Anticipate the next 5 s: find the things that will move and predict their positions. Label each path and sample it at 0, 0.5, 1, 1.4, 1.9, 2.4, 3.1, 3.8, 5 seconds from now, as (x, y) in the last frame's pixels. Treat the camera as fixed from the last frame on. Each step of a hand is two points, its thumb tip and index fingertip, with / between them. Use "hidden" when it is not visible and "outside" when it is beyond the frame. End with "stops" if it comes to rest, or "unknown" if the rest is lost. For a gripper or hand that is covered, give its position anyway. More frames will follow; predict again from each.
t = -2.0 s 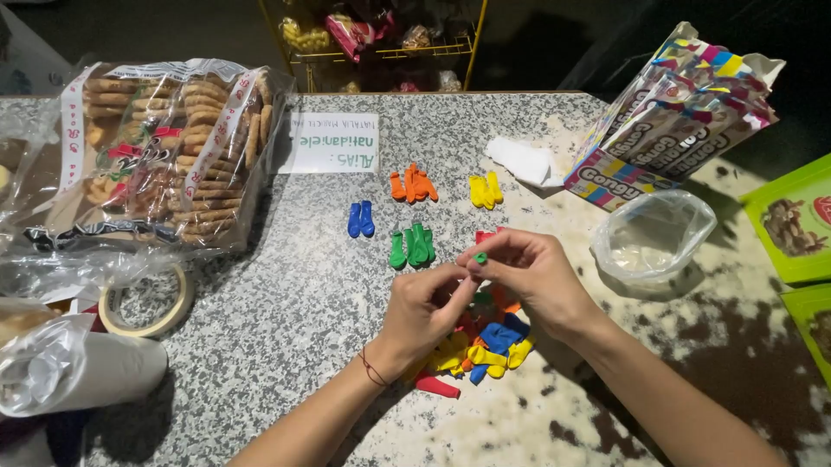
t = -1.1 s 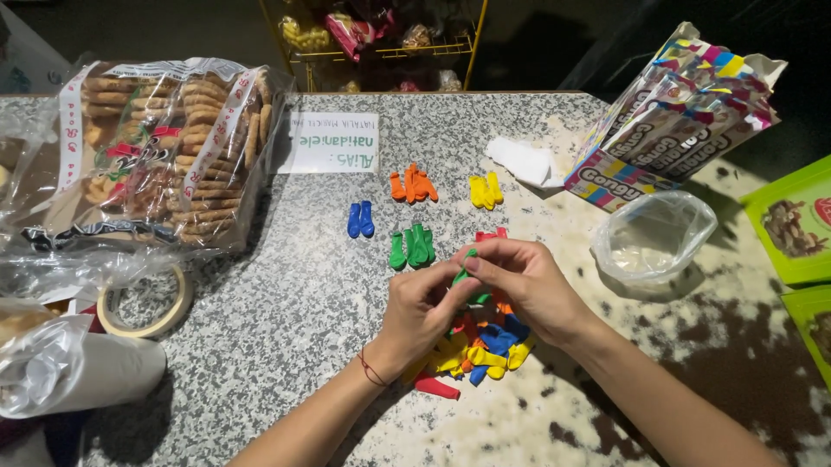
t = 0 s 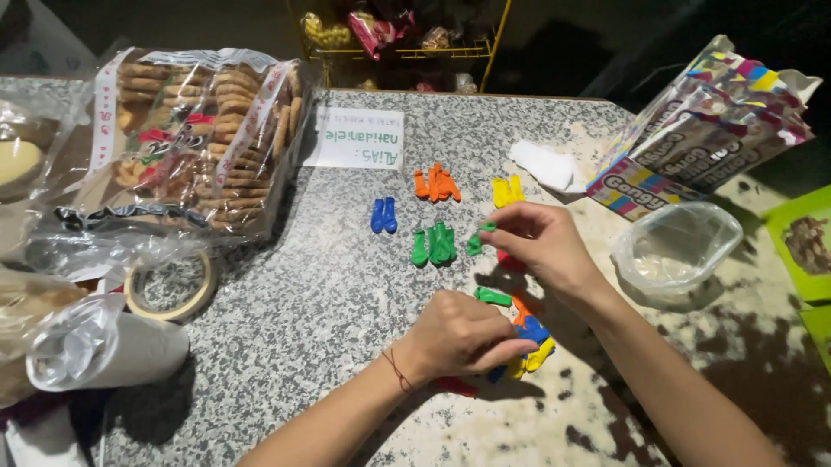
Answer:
green balloon: (479, 239) (428, 246) (437, 236) (437, 236) hidden hidden hidden hidden hidden
green balloon: (493, 297) (493, 297) (493, 297) (481, 299) (489, 270) (486, 269) (477, 260) (479, 269) (503, 235)
left hand: (530, 339)/(504, 341) (530, 339)/(498, 341) (443, 241)/(469, 276) (442, 241)/(468, 277) (502, 276)/(490, 276) (488, 264)/(486, 286) (477, 265)/(477, 287) (493, 271)/(475, 302) (504, 300)/(481, 325)
right hand: (478, 237)/(482, 223) (432, 241)/(425, 231) (493, 300)/(489, 291) (476, 300)/(479, 295) (486, 263)/(482, 256) (478, 256)/(472, 254) (466, 279)/(451, 259) (491, 283)/(482, 279) (516, 234)/(504, 227)

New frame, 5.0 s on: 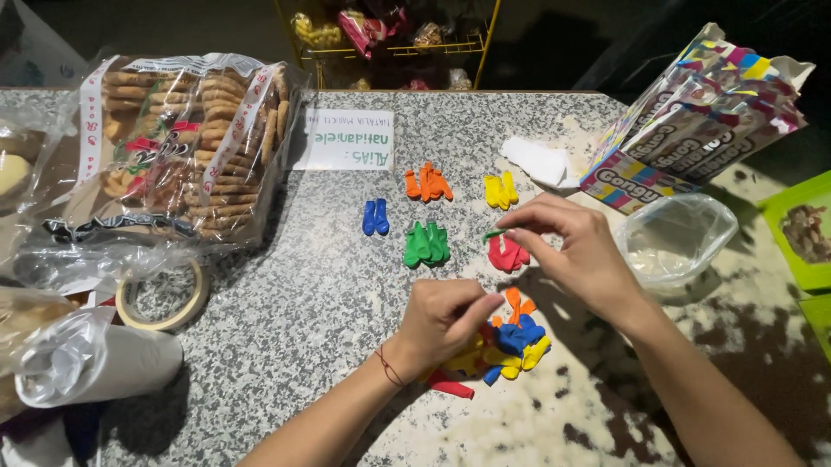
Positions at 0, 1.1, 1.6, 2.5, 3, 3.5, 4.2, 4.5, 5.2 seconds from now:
green balloon: (496, 233) (431, 239) (431, 239) hidden hidden hidden hidden hidden hidden
orange balloon: (515, 304) (515, 304) (515, 304) (517, 313) (491, 269) (488, 265) (485, 263) (472, 259) (472, 256)
left hand: (499, 299)/(477, 324) (466, 262)/(465, 302) (455, 252)/(465, 292) (457, 251)/(467, 293) (478, 264)/(478, 279) (485, 263)/(480, 272) (499, 280)/(477, 270) (495, 279)/(474, 291) (486, 272)/(477, 301)
right hand: (509, 232)/(496, 225) (457, 229)/(453, 216) (507, 304)/(511, 298) (517, 308)/(519, 306) (500, 267)/(496, 261) (487, 272)/(481, 257) (492, 267)/(485, 255) (481, 273)/(476, 267) (480, 266)/(479, 266)

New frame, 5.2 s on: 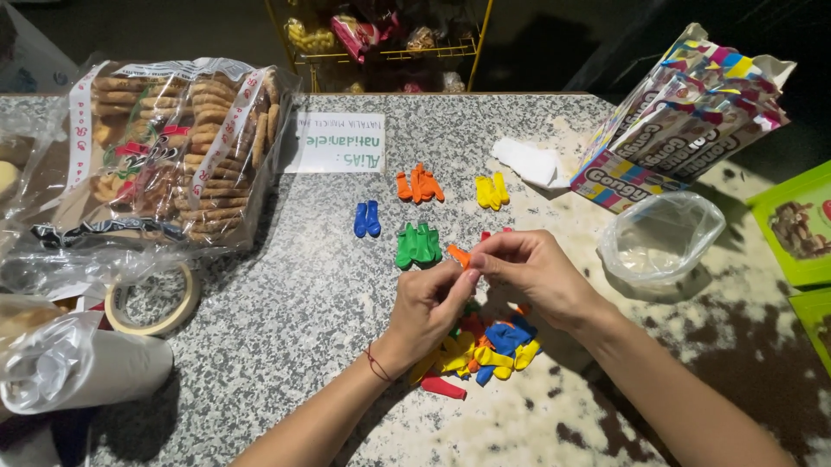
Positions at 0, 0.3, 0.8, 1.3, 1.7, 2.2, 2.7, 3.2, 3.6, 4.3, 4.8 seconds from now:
orange balloon: (460, 256) (475, 255) (469, 265) (474, 252) (474, 255) (532, 236) (501, 223) (411, 188) (414, 181) stops
green balloon: (464, 307) (464, 307) hidden hidden hidden hidden hidden hidden hidden (456, 304) (459, 279)
left hand: (476, 271)/(467, 301) (462, 266)/(454, 300) (483, 286)/(468, 311) (482, 282)/(472, 293) (484, 277)/(483, 295) (491, 298)/(476, 321) (492, 293)/(486, 305) (497, 299)/(481, 319) (495, 296)/(476, 322) (420, 239)/(444, 277) (430, 243)/(449, 280)
right hand: (470, 265)/(469, 265) (479, 240)/(475, 241) (472, 281)/(467, 270) (463, 272)/(463, 259) (469, 263)/(472, 252) (575, 174)/(576, 173) (493, 231)/(498, 200) (409, 194)/(407, 171) (411, 183)/(408, 161) (463, 300)/(465, 294) (461, 296)/(463, 288)

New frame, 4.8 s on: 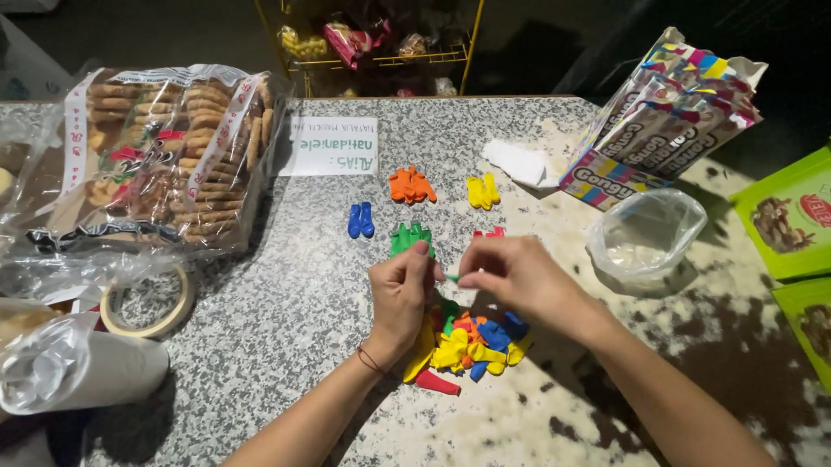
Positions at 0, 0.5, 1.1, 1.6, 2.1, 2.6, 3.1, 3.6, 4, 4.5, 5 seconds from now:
green balloon: (452, 276) (451, 255) (449, 252) (463, 251) (458, 256) (474, 251) (467, 260) (504, 236) (473, 257) (458, 253) (434, 245)
left hand: (423, 242)/(443, 279) (474, 273)/(457, 280) (466, 265)/(456, 279) (456, 263)/(452, 285) (461, 268)/(464, 281) (471, 274)/(470, 279) (472, 277)/(471, 293) (477, 282)/(476, 303) (473, 274)/(473, 287) (505, 332)/(475, 336) (504, 329)/(472, 336)
right hand: (455, 294)/(456, 286) (458, 261)/(456, 242) (460, 258)/(456, 249) (471, 231)/(467, 227) (448, 270)/(441, 250) (457, 258)/(457, 246) (460, 248)/(463, 243) (535, 181)/(538, 180) (464, 251)/(464, 239) (451, 258)/(446, 237) (429, 245)/(439, 236)

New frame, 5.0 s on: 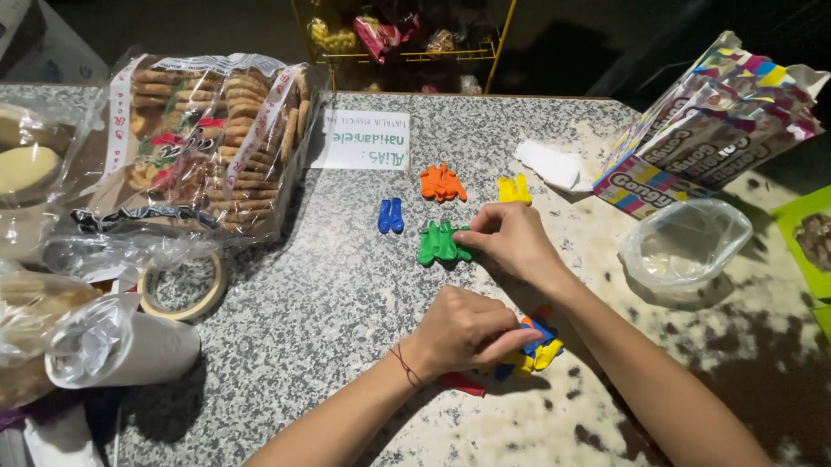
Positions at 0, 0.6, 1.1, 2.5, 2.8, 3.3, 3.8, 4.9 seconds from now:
green balloon: (479, 315) (479, 315) (485, 295) (480, 244) (497, 248) (484, 257) (499, 242) (536, 239)
left hand: (537, 333)/(502, 338) (456, 243)/(473, 282) (460, 244)/(475, 284) (488, 259)/(490, 274) (483, 264)/(485, 278) (491, 271)/(493, 283) (496, 269)/(496, 277) (503, 279)/(509, 293)
right hand: (457, 244)/(466, 235) (489, 297)/(484, 292) (491, 306)/(494, 297) (489, 251)/(486, 248) (508, 230)/(503, 234) (484, 269)/(479, 253) (491, 253)/(496, 228) (579, 194)/(581, 189)

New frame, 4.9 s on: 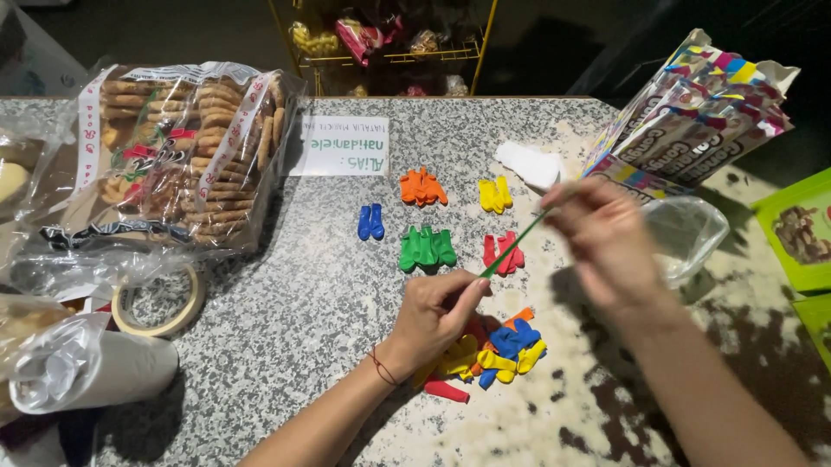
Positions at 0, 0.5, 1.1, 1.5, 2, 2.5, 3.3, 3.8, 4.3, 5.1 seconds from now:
green balloon: (514, 243) (500, 226) (441, 243) (445, 247) (445, 247) hidden hidden hidden hidden hidden
red balloon: (475, 327) (475, 327) (475, 327) (475, 327) (452, 327) (466, 267) (463, 255) (466, 254) (475, 252) (468, 256)
left hand: (483, 284)/(490, 298) (460, 270)/(469, 296) (500, 326)/(468, 340) (443, 264)/(455, 306) (417, 247)/(453, 287) (441, 253)/(457, 246) (468, 262)/(474, 265) (468, 264)/(474, 268) (473, 268)/(475, 270) (475, 268)/(481, 271)
right hand: (555, 197)/(557, 192) (497, 233)/(503, 200) (434, 250)/(425, 218) (443, 245)/(434, 215) (451, 332)/(453, 321) (467, 264)/(464, 262) (455, 263)/(453, 254) (464, 245)/(461, 240) (467, 254)/(466, 228) (470, 255)/(466, 232)

